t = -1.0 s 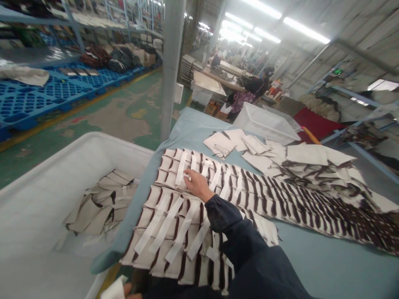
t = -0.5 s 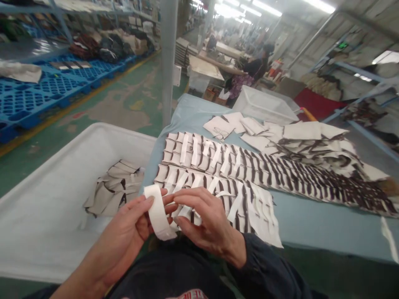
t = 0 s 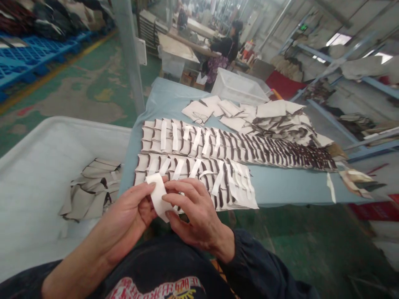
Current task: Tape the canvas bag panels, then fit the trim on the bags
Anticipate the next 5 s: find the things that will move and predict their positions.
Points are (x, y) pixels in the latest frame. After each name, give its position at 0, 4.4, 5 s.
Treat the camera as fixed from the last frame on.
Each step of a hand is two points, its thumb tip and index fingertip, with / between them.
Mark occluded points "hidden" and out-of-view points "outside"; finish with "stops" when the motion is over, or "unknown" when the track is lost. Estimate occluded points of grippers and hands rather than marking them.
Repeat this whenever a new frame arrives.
stack of white tape strips: (159, 196) (235, 199) (251, 190)
left hand: (155, 185)/(166, 174) (236, 193)/(230, 192) (240, 177)/(236, 171)
right hand: (170, 208)/(158, 202) (245, 159)/(241, 157) (263, 197)/(269, 190)

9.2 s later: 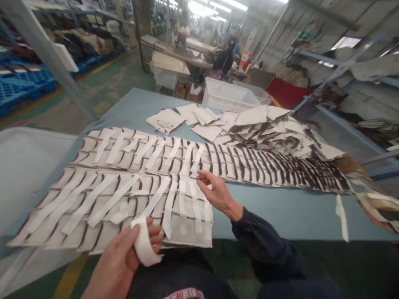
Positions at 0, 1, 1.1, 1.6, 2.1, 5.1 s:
stack of white tape strips: hidden (128, 251) (132, 250) (149, 258) (164, 250) hidden
right hand: (197, 183)/(194, 175) (135, 275)/(124, 268) (140, 270)/(129, 267) (161, 250)/(160, 259) (169, 245)/(168, 255) (221, 130)/(219, 131)

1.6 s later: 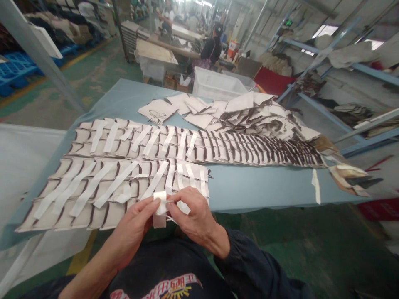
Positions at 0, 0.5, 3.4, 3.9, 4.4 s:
stack of white tape strips: (160, 208) (170, 205) hidden hidden (183, 204)
white tape strip: hidden hidden (211, 122) (204, 140) (209, 139)
left hand: (172, 204)/(168, 202) (174, 208)/(179, 191) unknown
right hand: (168, 203)/(168, 209) (174, 201)/(174, 208) (212, 114)/(211, 116) (203, 143)/(201, 145) (212, 155)/(212, 158)

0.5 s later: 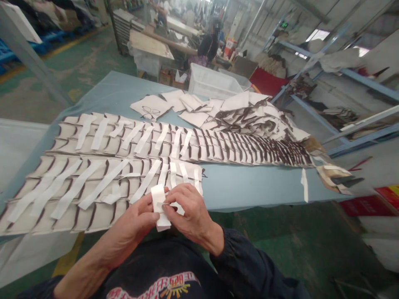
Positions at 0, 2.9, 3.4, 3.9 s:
stack of white tape strips: (160, 207) hidden hidden (175, 206)
white tape strip: hidden (206, 121) (198, 139) (203, 138)
right hand: (165, 203)/(165, 210) (207, 112)/(206, 115) (197, 141)/(196, 144) (206, 154)/(206, 157)

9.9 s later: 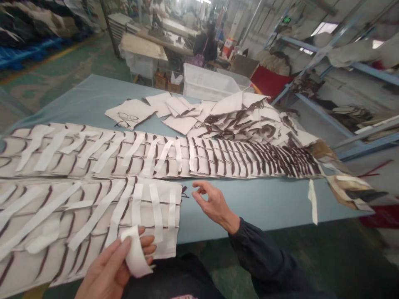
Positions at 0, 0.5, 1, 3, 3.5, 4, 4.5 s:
stack of white tape strips: hidden (107, 254) (93, 258) hidden hidden hidden hidden
white tape strip: hidden hidden hidden (219, 120) (203, 139) (203, 149) (203, 155)
right hand: (195, 191)/(192, 185) (117, 277)/(91, 272) (94, 288)/(75, 296) (217, 114)/(222, 111) (206, 139)/(208, 135) (201, 166)/(202, 162) (204, 179)/(206, 175)

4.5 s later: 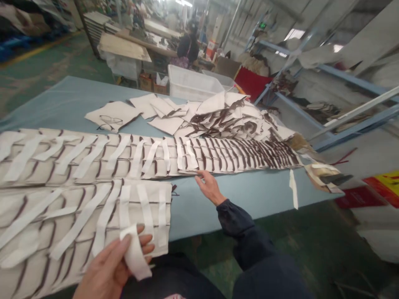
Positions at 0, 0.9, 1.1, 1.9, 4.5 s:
stack of white tape strips: hidden (84, 255) (89, 255) (147, 240) hidden
right hand: (192, 178)/(193, 174) (102, 280)/(74, 278) (109, 274)/(83, 276) (156, 230)/(156, 239) (201, 130)/(201, 128)

